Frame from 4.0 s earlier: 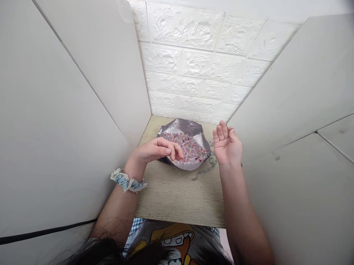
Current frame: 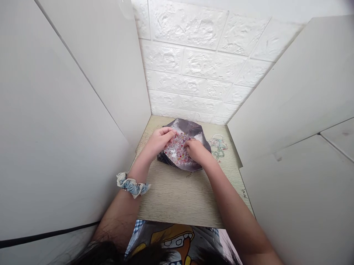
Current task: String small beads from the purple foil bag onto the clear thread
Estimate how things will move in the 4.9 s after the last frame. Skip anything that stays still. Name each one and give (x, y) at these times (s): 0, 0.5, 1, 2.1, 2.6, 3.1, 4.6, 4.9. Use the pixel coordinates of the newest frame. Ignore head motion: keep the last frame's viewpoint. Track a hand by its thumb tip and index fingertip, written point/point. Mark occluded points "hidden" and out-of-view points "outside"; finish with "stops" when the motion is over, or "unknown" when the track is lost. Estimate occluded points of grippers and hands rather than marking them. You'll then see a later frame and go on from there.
clear beading thread: (175, 132) (177, 133) (176, 133) (178, 136) (178, 136) (179, 135) (183, 141) (184, 142)
left hand: (177, 132)/(177, 136) (178, 133)/(178, 137) (178, 133)/(178, 138) (179, 135)/(179, 140) (180, 136)/(179, 140) (179, 135)/(180, 140) (185, 141)/(183, 147) (186, 143)/(183, 151)
right hand: (190, 147)/(184, 148) (189, 147)/(185, 149) (187, 146)/(185, 149) (188, 146)/(186, 149) (188, 146)/(186, 148) (186, 140)/(184, 142) (190, 139)/(189, 139) (189, 141)/(187, 141)

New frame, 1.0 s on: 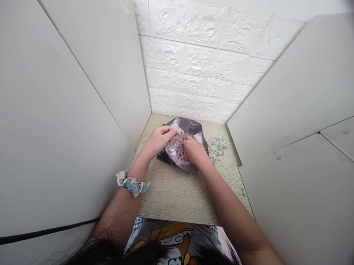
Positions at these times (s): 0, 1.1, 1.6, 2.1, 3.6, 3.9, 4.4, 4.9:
clear beading thread: (176, 132) (178, 134) (178, 135) (178, 134) (183, 139) stops
left hand: (178, 131)/(178, 136) (179, 134)/(178, 139) (180, 134)/(179, 139) (179, 133)/(180, 138) (185, 139)/(183, 146) (186, 141)/(183, 149) stops
right hand: (187, 145)/(185, 148) (187, 145)/(186, 148) (187, 145)/(186, 147) (185, 139)/(184, 141) (189, 138)/(188, 138) stops

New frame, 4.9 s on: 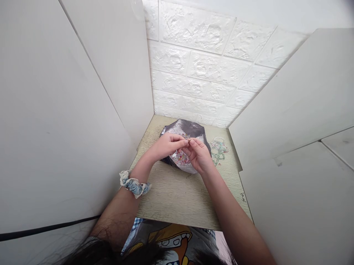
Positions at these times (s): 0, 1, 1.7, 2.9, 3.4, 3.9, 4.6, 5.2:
clear beading thread: (188, 141) (187, 141) (187, 141) (186, 141) (187, 142) (187, 143) (200, 145) (202, 139)
left hand: (190, 142)/(187, 150) (190, 143)/(188, 149) (190, 142)/(187, 149) (189, 142)/(184, 150) (191, 142)/(182, 153) (188, 145)/(186, 150) (181, 152)/(182, 161) (180, 143)/(187, 145)
right hand: (191, 141)/(189, 141) (190, 141)/(190, 140) (190, 141)/(190, 140) (188, 143)/(188, 141) (190, 141)/(188, 144) (191, 144)/(187, 145) (223, 131)/(221, 134) (226, 133)/(222, 135)

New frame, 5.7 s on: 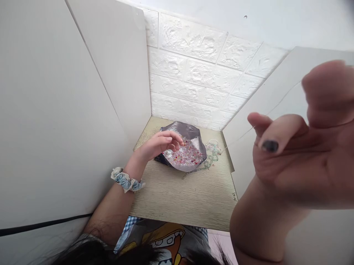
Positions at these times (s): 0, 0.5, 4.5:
clear beading thread: (235, 141) (205, 136) (190, 144)
left hand: (173, 141)/(182, 143) (176, 147)/(187, 145) (176, 141)/(183, 140)

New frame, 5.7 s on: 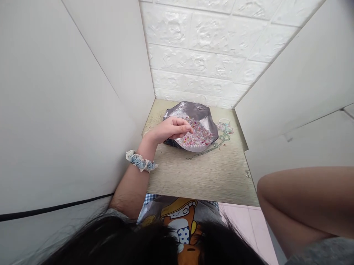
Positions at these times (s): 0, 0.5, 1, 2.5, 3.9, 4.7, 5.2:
clear beading thread: (191, 130) (187, 116) (181, 112) (178, 113) (175, 111) (167, 108) (169, 109)
left hand: (192, 129)/(191, 134) (186, 116)/(187, 121) (181, 111)/(183, 116) (179, 112)/(182, 117) (175, 110)/(177, 114) (167, 107)/(169, 110) (169, 108)/(170, 112)

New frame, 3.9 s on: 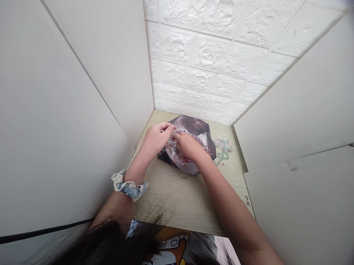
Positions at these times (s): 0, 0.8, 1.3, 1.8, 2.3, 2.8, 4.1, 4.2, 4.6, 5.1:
clear beading thread: (174, 127) (166, 123) (167, 124) (169, 125) (168, 126) (169, 126) (167, 133) stops
left hand: (174, 127)/(176, 130) (166, 122)/(168, 125) (168, 123)/(169, 127) (169, 127)/(170, 132) (168, 125)/(169, 130) (169, 126)/(169, 131) (166, 133)/(165, 140) stops
right hand: (180, 142)/(174, 142) (177, 143)/(168, 139) (173, 141)/(166, 138) (193, 140)/(184, 140) (189, 139)/(182, 141) (195, 144)/(189, 146) (175, 152)/(164, 148) (178, 155)/(165, 151) (180, 149)/(170, 147) (178, 147)/(172, 144)

